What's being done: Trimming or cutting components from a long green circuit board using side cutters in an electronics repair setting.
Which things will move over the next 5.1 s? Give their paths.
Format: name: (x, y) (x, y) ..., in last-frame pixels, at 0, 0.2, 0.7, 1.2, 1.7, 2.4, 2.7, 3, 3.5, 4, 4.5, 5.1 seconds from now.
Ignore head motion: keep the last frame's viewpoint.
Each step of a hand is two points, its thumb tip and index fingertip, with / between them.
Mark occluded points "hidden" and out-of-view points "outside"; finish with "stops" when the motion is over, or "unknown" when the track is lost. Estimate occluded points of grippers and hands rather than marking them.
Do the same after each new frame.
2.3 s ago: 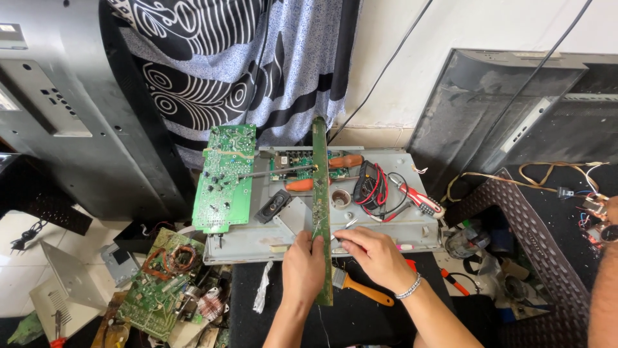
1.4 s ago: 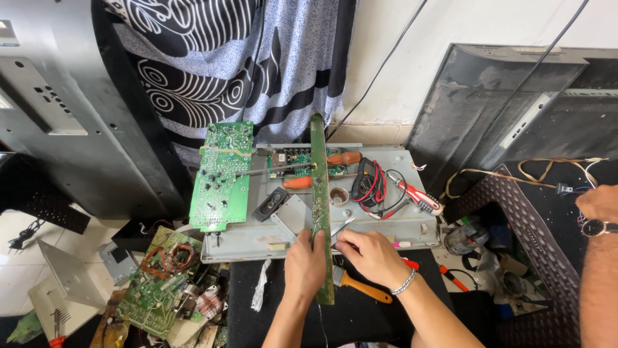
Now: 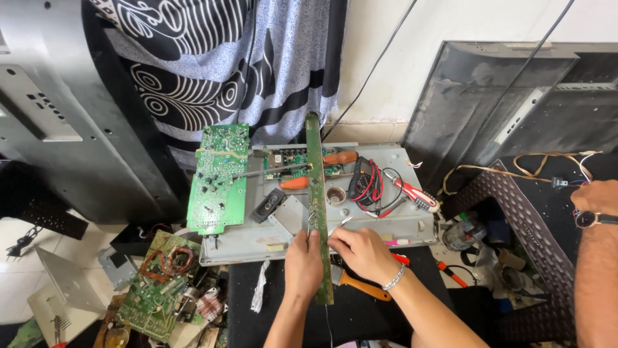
red utility knife: (370, 251) (362, 245) (360, 240) (361, 242) (357, 250) (366, 247) (355, 251) (354, 254) (358, 257) (351, 257) (358, 257) (361, 253)
right hand: (332, 244)/(335, 245) (330, 237)/(337, 239) (328, 231)/(333, 233) (332, 236)/(336, 238) (330, 250)/(335, 253) (327, 231)/(335, 235) (328, 238)/(336, 242) (329, 253)/(335, 254) (332, 251)/(338, 250) (331, 253)/(337, 254) (330, 256)/(338, 258) (328, 243)/(336, 246)

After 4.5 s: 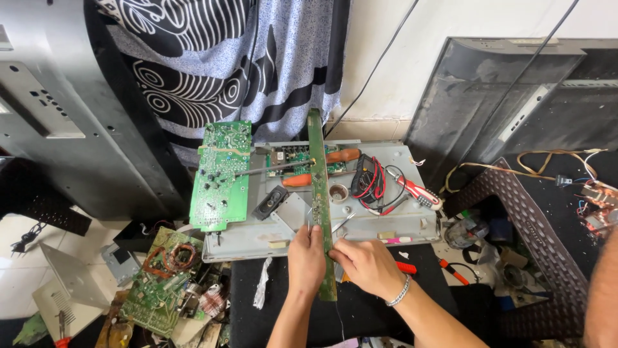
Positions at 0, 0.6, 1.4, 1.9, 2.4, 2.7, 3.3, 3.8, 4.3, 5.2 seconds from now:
long green circuit board: (321, 204) (318, 205) (319, 197) (307, 188) (291, 175) (296, 173) (295, 170) (300, 176) (295, 176) (297, 193)
red utility knife: (374, 261) (377, 257) (378, 246) (357, 273) (357, 273) (357, 273) (357, 273) (357, 273) (357, 273) (356, 260)
orange-handled paintbrush: (347, 276) (347, 276) (347, 276) (342, 278) (346, 229) (365, 245) (365, 251) (359, 240) (316, 263) (316, 263)
left hand: (315, 229)/(319, 243) (315, 229)/(319, 243) (317, 231)/(316, 241) (304, 225)/(309, 228) (299, 217)/(301, 218) (305, 215)/(307, 216) (305, 215)/(306, 215) (307, 213)/(311, 211) (300, 211)/(308, 209) (295, 208)/(304, 208)
right hand: (335, 254)/(343, 256) (333, 242)/(340, 244) (344, 232)/(344, 221) (351, 277)/(350, 263) (360, 237)/(345, 214) (357, 237)/(349, 250) (347, 240)/(345, 257) (347, 233)/(346, 221) (335, 236)/(327, 239) (344, 244)/(344, 247)

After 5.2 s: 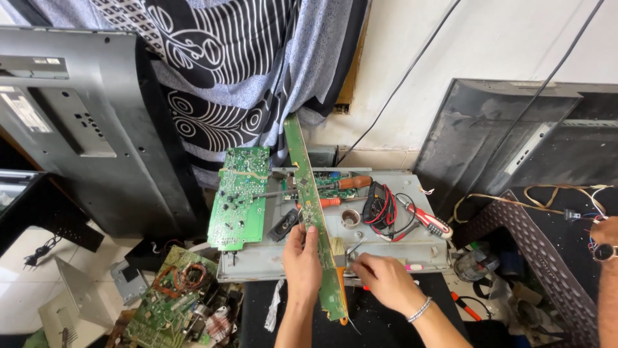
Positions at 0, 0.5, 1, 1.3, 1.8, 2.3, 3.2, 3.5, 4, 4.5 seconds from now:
long green circuit board: (314, 217) (311, 214) (308, 217) (309, 216) (318, 221) (357, 236) (336, 233) (355, 246) stops
red utility knife: (375, 280) (372, 278) (387, 282) (387, 287) (377, 288) (402, 290) (398, 274) (425, 245) (423, 249) (423, 253)
left hand: (312, 231)/(319, 231) (311, 228)/(316, 229) (309, 230)/(315, 230) (310, 229)/(318, 231) (321, 238)/(324, 230) (325, 232)/(312, 223) (338, 253)/(344, 245) (353, 268)/(358, 269) (351, 264)/(356, 271) (353, 265)/(357, 274)
right hand: (356, 268)/(355, 272) (371, 298)/(362, 279) (367, 295)/(367, 286) (369, 297)/(369, 291) (368, 259)/(363, 254) (369, 262)/(367, 258) (374, 251)/(371, 254) (377, 248)/(376, 246) (377, 251)/(376, 247) (371, 247)/(374, 247)

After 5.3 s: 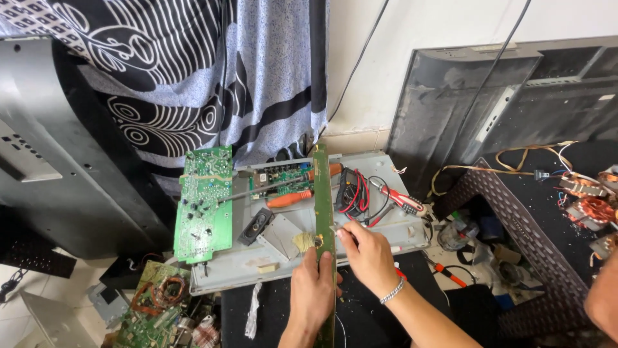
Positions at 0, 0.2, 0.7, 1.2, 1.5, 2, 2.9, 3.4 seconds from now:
long green circuit board: (324, 242) (321, 234) (329, 233) (325, 234) (324, 233) (302, 232) (310, 227) (318, 224)
red utility knife: (371, 254) (361, 265) (366, 274) (366, 284) (367, 286) (353, 261) (357, 227) (365, 234)
left hand: (327, 256)/(331, 262) (321, 255)/(325, 264) (330, 260)/(326, 248) (325, 258)/(323, 250) (322, 257)/(320, 248) (314, 250)/(307, 238) (313, 251)/(314, 236) (322, 253)/(318, 239)
right hand: (341, 234)/(344, 235) (336, 251)/(340, 253) (347, 242)/(345, 236) (345, 244)/(344, 241) (339, 248)/(338, 247) (350, 241)/(348, 235) (343, 220)/(347, 215) (356, 222)/(354, 220)

